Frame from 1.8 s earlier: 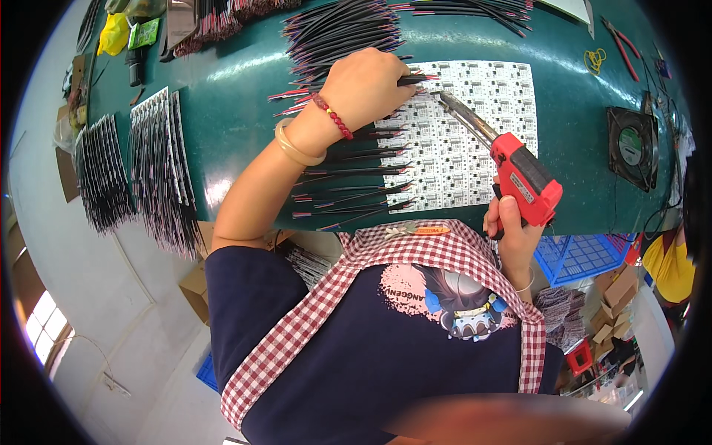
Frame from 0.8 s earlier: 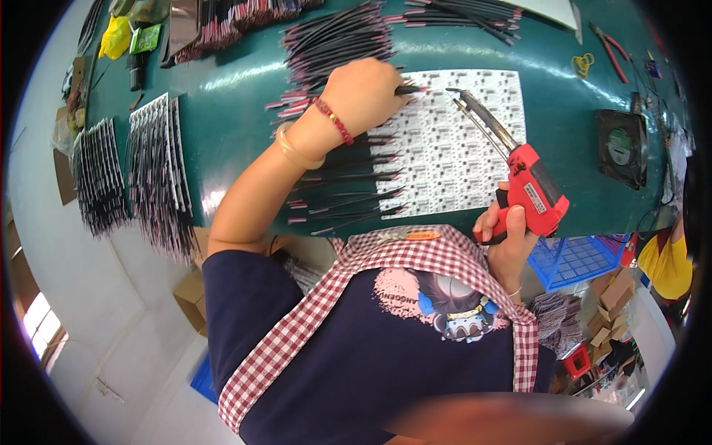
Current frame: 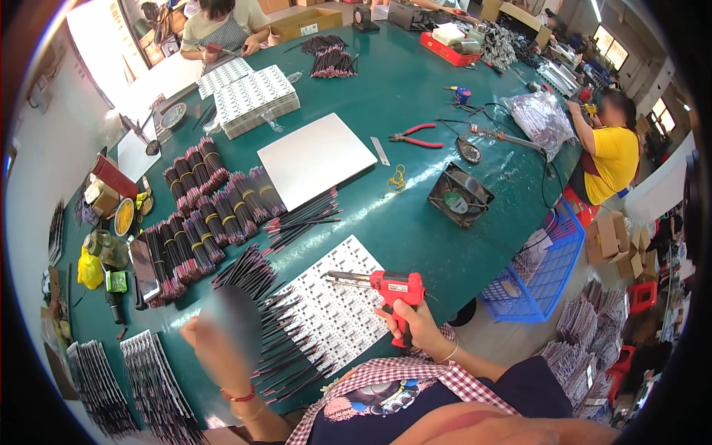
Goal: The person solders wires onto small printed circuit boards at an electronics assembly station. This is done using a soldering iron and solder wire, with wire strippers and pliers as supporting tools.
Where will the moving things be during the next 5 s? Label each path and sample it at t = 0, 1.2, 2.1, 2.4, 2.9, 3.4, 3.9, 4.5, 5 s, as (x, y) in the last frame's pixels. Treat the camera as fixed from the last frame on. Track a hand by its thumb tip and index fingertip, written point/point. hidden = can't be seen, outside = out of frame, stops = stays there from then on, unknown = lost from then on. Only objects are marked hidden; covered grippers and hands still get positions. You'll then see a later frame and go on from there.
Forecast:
red soldering gun: (392, 286) (401, 285) (389, 305) (391, 308) (394, 303) (391, 306) (395, 305) (395, 304) (389, 305)
small bunch of black wires with red tips: hidden (287, 304) (301, 302) stops
left hand: (209, 318)/(208, 324) (296, 307)/(294, 308) (305, 304)/(295, 313) stops
right hand: (396, 301)/(383, 305) (409, 298)/(393, 300) (391, 324)/(395, 335) (391, 330)/(390, 326) (396, 323)/(389, 319) (393, 327)/(390, 327) (394, 328)/(390, 319) (395, 325)/(391, 317) (390, 325)/(394, 335)

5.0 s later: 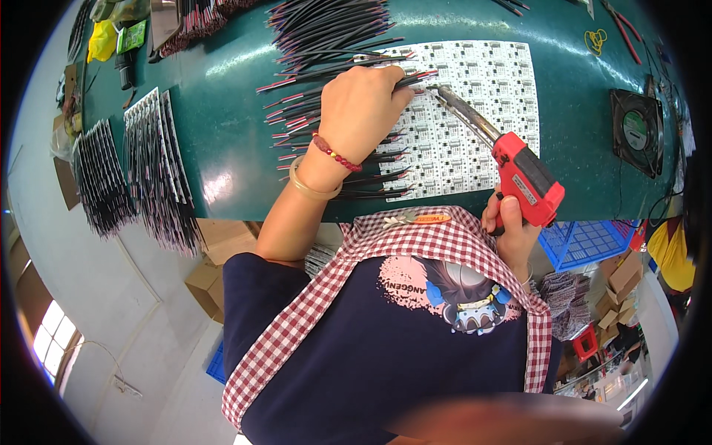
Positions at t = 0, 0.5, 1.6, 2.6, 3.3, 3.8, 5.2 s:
red soldering gun: (517, 167) (525, 169) (519, 175) (516, 184) (519, 188) (531, 189) (523, 198)
small bunch of black wires with red tips: (406, 80) (405, 81) (407, 83) (409, 81) (415, 80) (415, 81) (405, 106)
left hand: (407, 93)/(392, 91) (408, 92)/(390, 92) (410, 92)/(399, 85) (412, 93)/(398, 85) (411, 92)/(397, 87) (411, 92)/(397, 87) (410, 116)/(392, 118)
right hand: (505, 193)/(496, 203) (512, 197)/(504, 172) (507, 204)/(501, 179) (499, 212)/(498, 184) (501, 214)/(498, 187) (515, 218)/(506, 186) (515, 227)/(502, 192)

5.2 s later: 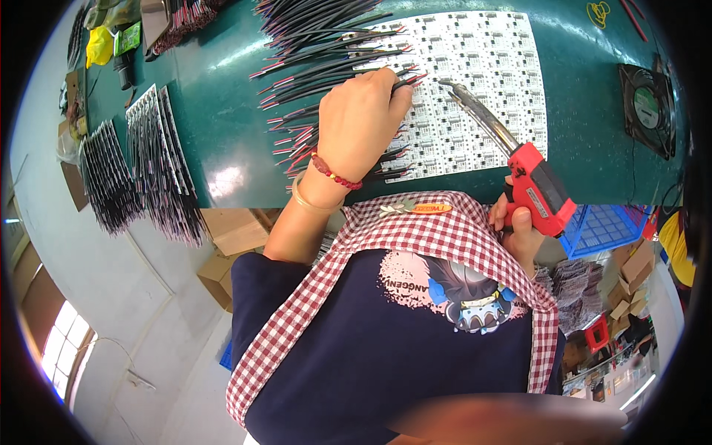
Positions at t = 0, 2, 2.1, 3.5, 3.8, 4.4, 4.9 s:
red soldering gun: (532, 178) (518, 175) (518, 173) (516, 169) (526, 174) (520, 175) (530, 180)
left hand: (407, 93)/(389, 96) (410, 83)/(389, 87) (411, 84)/(389, 87) (403, 86)/(392, 83) (403, 85)/(391, 84) (407, 89)/(401, 80) (407, 88)/(401, 79)
right hand: (523, 210)/(510, 172) (495, 202)/(494, 199) (495, 202)/(494, 198) (500, 198)/(497, 175) (505, 201)/(502, 182) (504, 203)/(500, 176) (511, 206)/(501, 190)

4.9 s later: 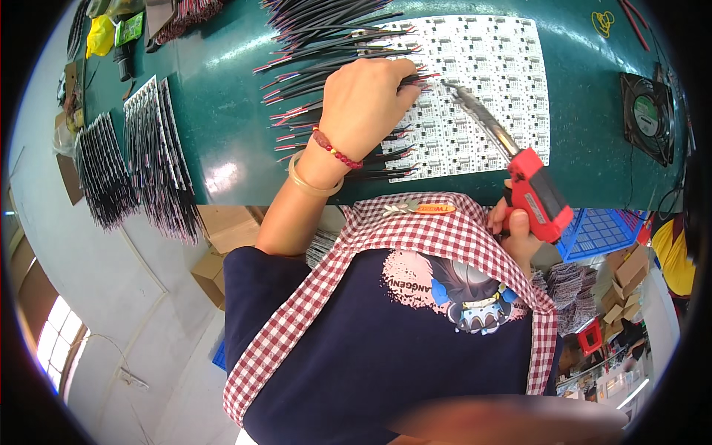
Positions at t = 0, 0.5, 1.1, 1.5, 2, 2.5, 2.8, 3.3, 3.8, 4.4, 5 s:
red soldering gun: (531, 182) (522, 180) (529, 186) (543, 197) (525, 195) (526, 188) (521, 188) (534, 192) (520, 190) (531, 198) (522, 194)
small bunch of black wires with red tips: (409, 79) (412, 80) (414, 81) (355, 49) (404, 105) (406, 101) (407, 99) (408, 98) (411, 100) (412, 99) (417, 99)
left hand: (413, 89)/(407, 79) (414, 91)/(408, 78) (414, 91)/(406, 79) (352, 57)/(349, 55) (413, 113)/(398, 111) (413, 107)/(393, 111) (413, 105)/(394, 110) (411, 104)/(395, 111) (412, 108)/(400, 106) (414, 109)/(400, 105) (417, 107)/(409, 99)
right hand: (513, 208)/(501, 192) (509, 205)/(500, 195) (511, 213)/(507, 182) (527, 222)/(521, 187) (513, 221)/(506, 190) (515, 215)/(506, 186) (509, 217)/(501, 189) (520, 224)/(506, 201) (509, 220)/(500, 190) (524, 237)/(505, 205) (513, 226)/(504, 198)

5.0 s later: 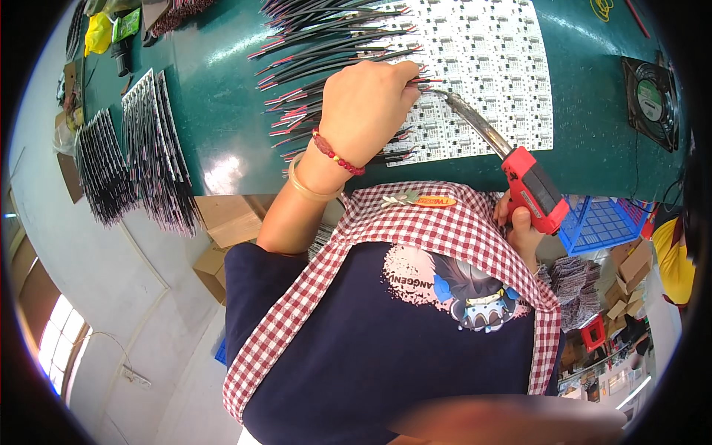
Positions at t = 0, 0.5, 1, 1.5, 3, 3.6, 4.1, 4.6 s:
red soldering gun: (526, 180) (528, 182) (524, 183) (525, 185) (531, 195) (518, 194) (528, 200) (518, 196)
small bunch of black wires with red tips: (415, 81) (416, 80) (416, 81) (418, 82) (410, 114) (413, 109) stops
left hand: (415, 88)/(408, 82) (415, 89)/(407, 83) (414, 92)/(406, 81) (414, 91)/(407, 81) (418, 115)/(410, 110) (419, 112)/(407, 109) stops
right hand: (518, 213)/(508, 185) (519, 217)/(510, 179) (515, 218)/(506, 187) (515, 219)/(505, 192) (522, 235)/(505, 201) (504, 222)/(499, 205) (512, 233)/(501, 212) (502, 224)/(498, 204)

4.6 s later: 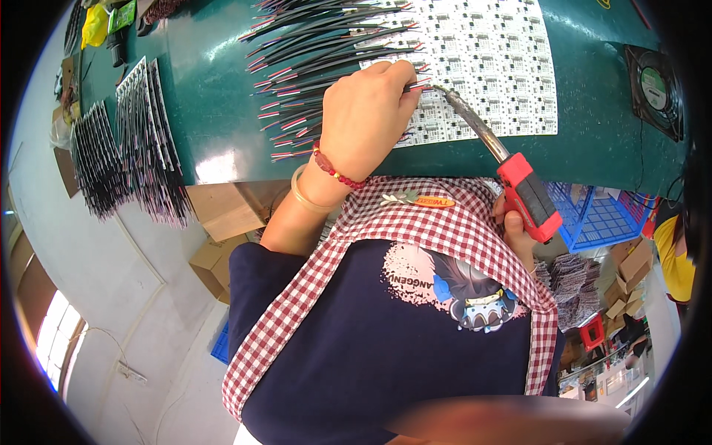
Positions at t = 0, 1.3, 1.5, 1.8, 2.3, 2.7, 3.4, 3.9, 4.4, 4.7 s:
red soldering gun: (521, 185) (527, 191) (522, 189) (524, 192) (538, 194) (537, 198) (526, 192) (522, 194) (537, 194) (528, 194)
small bunch of black wires with red tips: (408, 88) (409, 88) (411, 87) (412, 86) (390, 90) (409, 107) (410, 110) (414, 106) stops
left hand: (415, 88)/(404, 85) (415, 92)/(405, 83) (415, 92)/(408, 83) (414, 90)/(409, 83) (397, 97)/(392, 84) (414, 112)/(407, 105) (414, 107)/(407, 107) (412, 106)/(404, 105) (414, 107)/(407, 104) (417, 107)/(412, 102)
right hand: (504, 214)/(499, 194) (511, 224)/(501, 203) (504, 220)/(499, 202) (506, 224)/(499, 204) (522, 227)/(507, 205) (520, 230)/(510, 209) (511, 224)/(503, 206) (504, 223)/(501, 210) (528, 232)/(506, 213) (515, 228)/(505, 200)

